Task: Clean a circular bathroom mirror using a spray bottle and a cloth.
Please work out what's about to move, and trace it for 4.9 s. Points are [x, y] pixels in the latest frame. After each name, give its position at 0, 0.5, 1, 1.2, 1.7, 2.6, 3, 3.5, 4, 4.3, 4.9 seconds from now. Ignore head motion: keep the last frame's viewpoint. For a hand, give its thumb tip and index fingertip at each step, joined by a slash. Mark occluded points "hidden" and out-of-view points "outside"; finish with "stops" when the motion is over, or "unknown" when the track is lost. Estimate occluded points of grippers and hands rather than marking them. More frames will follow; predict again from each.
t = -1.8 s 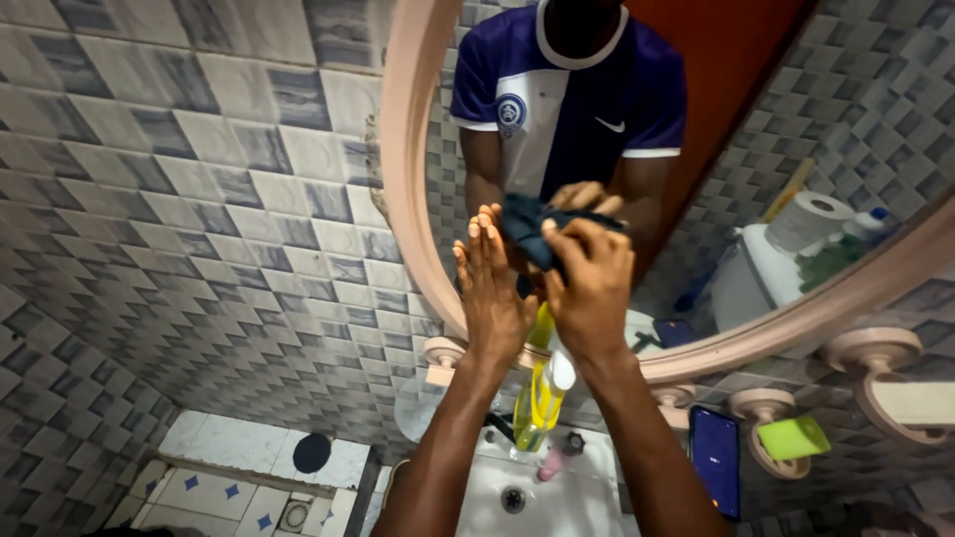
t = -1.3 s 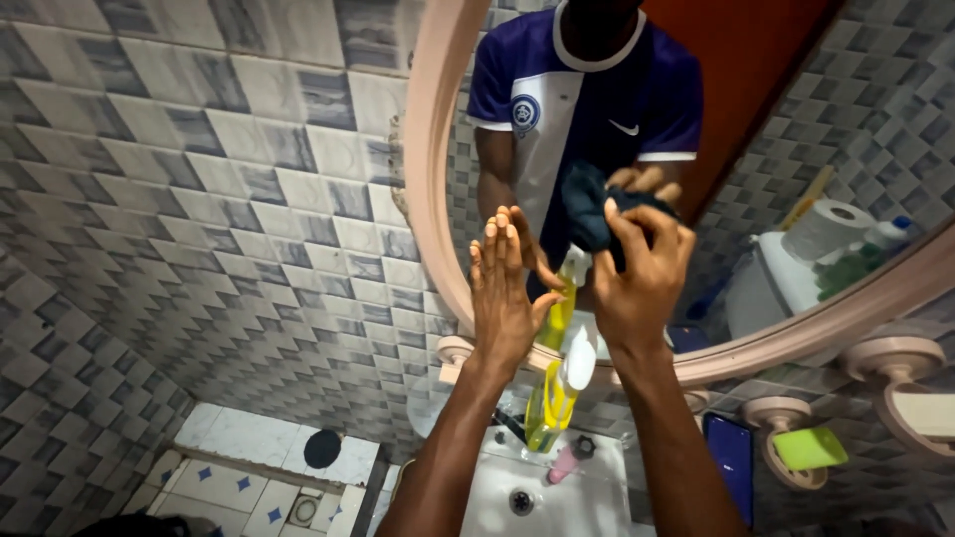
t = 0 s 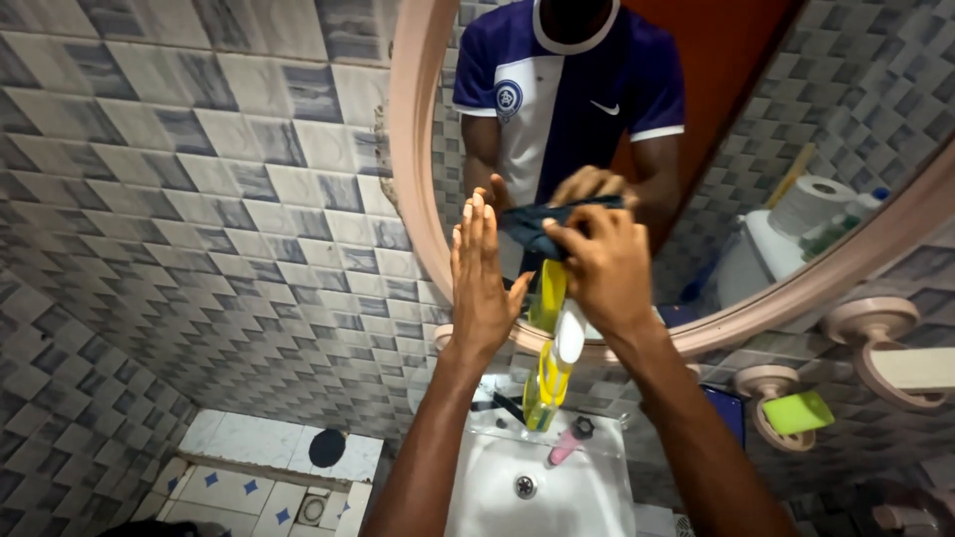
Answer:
dark teal cloth: [549, 227] [548, 196] [618, 172] [686, 176] [635, 175] [671, 163] [684, 215] [714, 175] [674, 225] [731, 184] [689, 217]
left hand: [532, 275]/[488, 206] [554, 272]/[514, 204] [579, 265]/[556, 192] [583, 263]/[563, 191] [583, 265]/[567, 194] [599, 263]/[593, 190] [605, 266]/[596, 190] [625, 269]/[621, 197] [633, 272]/[633, 194] [631, 272]/[633, 195] [640, 273]/[642, 194]
right hand: [567, 261]/[547, 225] [559, 235]/[549, 191] [629, 212]/[622, 165] [675, 223]/[683, 165] [641, 215]/[646, 161] [659, 201]/[681, 156] [670, 247]/[712, 210] [701, 209]/[734, 167] [665, 258]/[694, 221] [718, 220]/[753, 184] [681, 247]/[712, 214]

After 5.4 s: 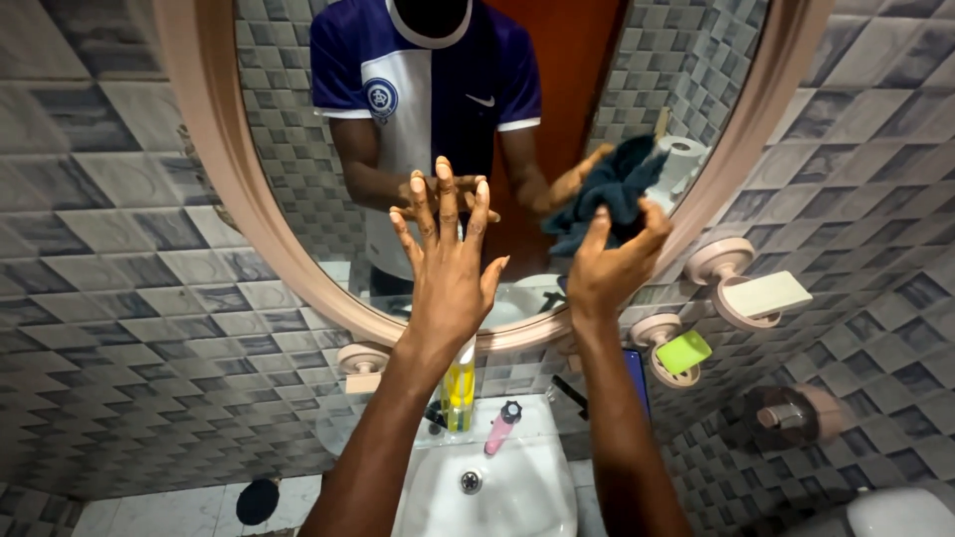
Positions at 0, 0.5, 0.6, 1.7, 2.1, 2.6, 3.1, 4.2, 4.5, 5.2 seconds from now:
dark teal cloth: [612, 194] [563, 181] [600, 169] [610, 180] [566, 199] [621, 181] [582, 170] [608, 164] [605, 210] [624, 168]
left hand: [506, 259]/[485, 184] [511, 258]/[495, 183] [511, 256]/[496, 183] [501, 253]/[490, 181] [496, 250]/[490, 180] [504, 247]/[493, 178] [495, 244]/[502, 182] [491, 246]/[505, 184] [481, 255]/[500, 182] [496, 243]/[503, 184]
right hand: [602, 212]/[644, 198] [556, 195]/[576, 174] [585, 185]/[610, 162] [588, 212]/[617, 167] [545, 241]/[558, 197] [593, 210]/[630, 175] [565, 214]/[582, 164] [594, 207]/[604, 158] [580, 235]/[618, 207] [594, 203]/[620, 167]

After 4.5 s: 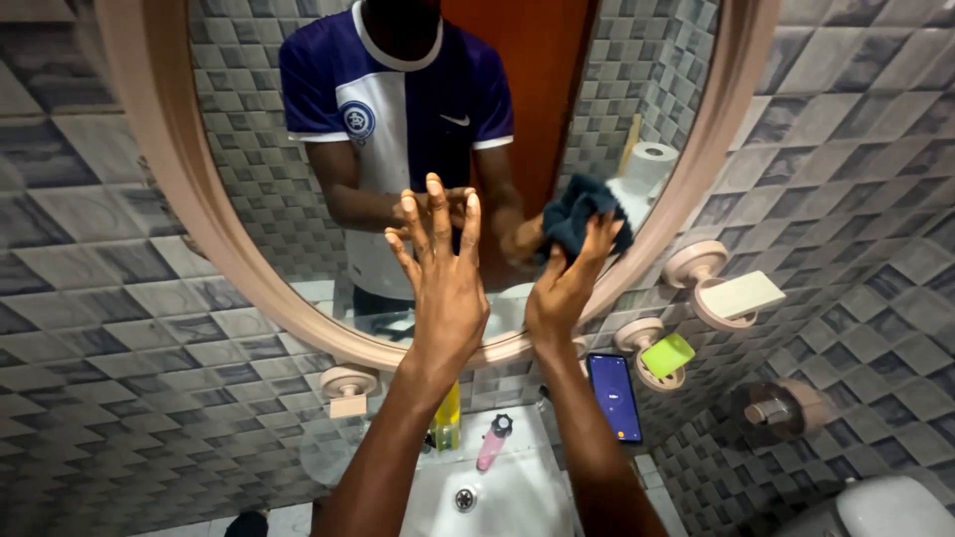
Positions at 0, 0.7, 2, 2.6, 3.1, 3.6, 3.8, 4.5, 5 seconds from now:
dark teal cloth: [582, 218] [598, 176] [554, 241] [602, 203] [519, 250] [567, 243] [530, 263] [578, 255] [512, 249]
left hand: [459, 268]/[475, 195] [474, 256]/[478, 197] [484, 266]/[468, 196] [489, 262]/[472, 199] [485, 266]/[469, 202] [478, 279]/[457, 209] [477, 283]/[460, 215] [473, 292]/[460, 223] [469, 288]/[459, 222]
right hand: [558, 245]/[594, 215] [570, 212]/[593, 175] [536, 270]/[559, 237] [588, 244]/[600, 199] [509, 289]/[516, 251] [546, 275]/[586, 241] [521, 297]/[541, 264] [569, 284]/[591, 260] [516, 285]/[515, 256]

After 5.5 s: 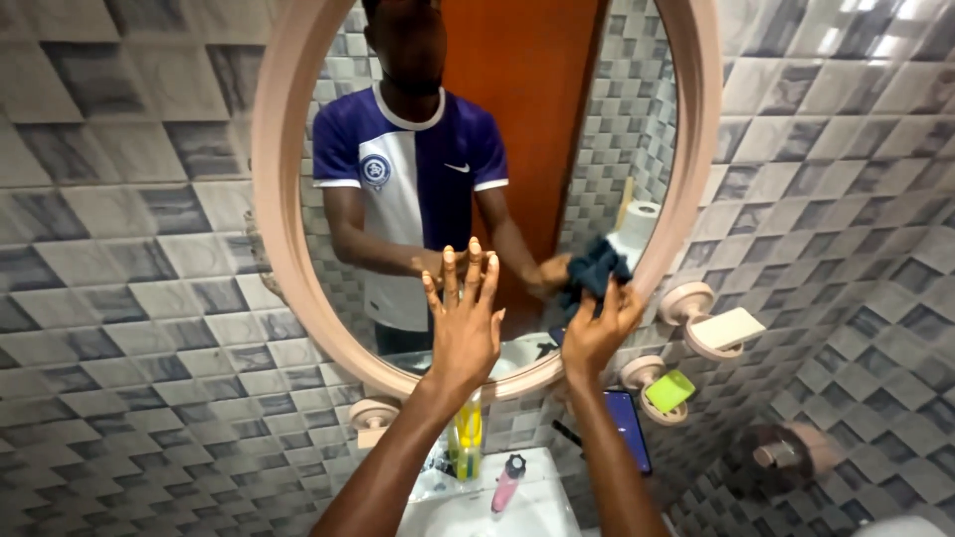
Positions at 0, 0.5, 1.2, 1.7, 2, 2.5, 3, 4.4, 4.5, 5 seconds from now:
dark teal cloth: [595, 273] [528, 263] [530, 291] [519, 261] [512, 294] [551, 301] [531, 258] [525, 260] [535, 249] [462, 229]
left hand: [502, 312]/[494, 256] [497, 310]/[494, 256] [498, 303]/[494, 252] [505, 306]/[484, 250] [511, 309]/[483, 251] [513, 315]/[481, 253] [512, 313]/[480, 253] [487, 313]/[448, 252] [487, 316]/[450, 254] [467, 315]/[435, 255]
right hand: [587, 293]/[609, 275] [537, 295]/[531, 269] [533, 323]/[539, 297] [523, 293]/[525, 266] [509, 327]/[502, 316] [555, 339]/[547, 313] [538, 294]/[536, 265] [534, 296]/[524, 271] [540, 285]/[548, 246] [481, 260]/[481, 223]

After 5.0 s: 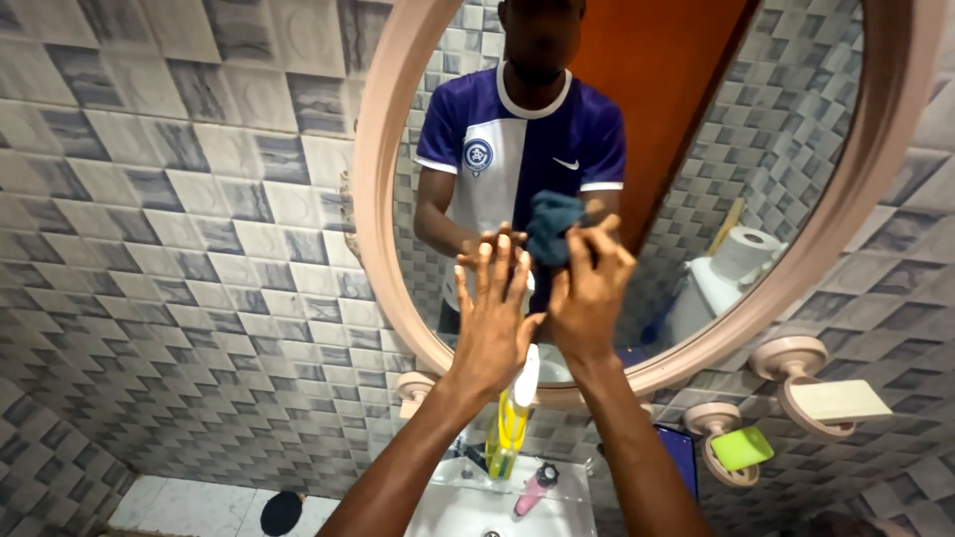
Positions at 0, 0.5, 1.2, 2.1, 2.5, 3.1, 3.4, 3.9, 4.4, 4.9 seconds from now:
dark teal cloth: [558, 230] [609, 238] [570, 228] [583, 226] [593, 162] [566, 254] [601, 307] [569, 360] [550, 377] [565, 371]
left hand: [542, 318]/[525, 251] [530, 306]/[513, 238] [525, 300]/[498, 234] [535, 284]/[514, 213] [534, 284]/[516, 215] [538, 318]/[513, 250] [546, 363]/[529, 300] [539, 418]/[508, 346] [542, 412]/[518, 359] [533, 405]/[522, 364]
right hand: [570, 265]/[581, 228] [609, 267]/[621, 237] [576, 266]/[576, 230] [589, 263]/[587, 225] [599, 202]/[602, 166] [579, 286]/[571, 252] [604, 307]/[599, 296] [575, 366]/[571, 359] [559, 390]/[558, 384] [573, 391]/[574, 382]

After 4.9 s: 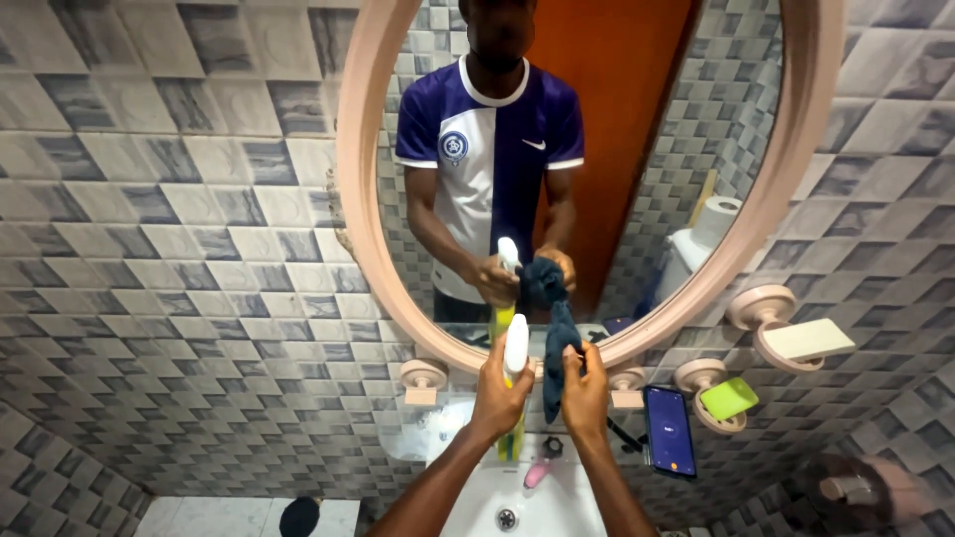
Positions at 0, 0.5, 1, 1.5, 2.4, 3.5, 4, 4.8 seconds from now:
dark teal cloth: [558, 331] [593, 275] [608, 224] [618, 226] [590, 232] [574, 251] [576, 236] [575, 238]
yellow spray bottle with white nozzle: [513, 388] [538, 329] [553, 276] [562, 268] [531, 283] [500, 383] [503, 429] [504, 382]
left hand: [531, 362]/[518, 327] [575, 285]/[568, 257] [602, 220]/[601, 202] [611, 208]/[611, 202] [568, 216]/[570, 214] [530, 340]/[520, 311] [529, 404]/[505, 358] [528, 355]/[506, 320]
right hand: [568, 349]/[568, 341] [606, 281]/[598, 273] [619, 239]/[611, 230] [629, 243]/[620, 232] [605, 250]/[598, 242] [594, 254]/[594, 264] [574, 231]/[588, 242] [569, 233]/[585, 242]

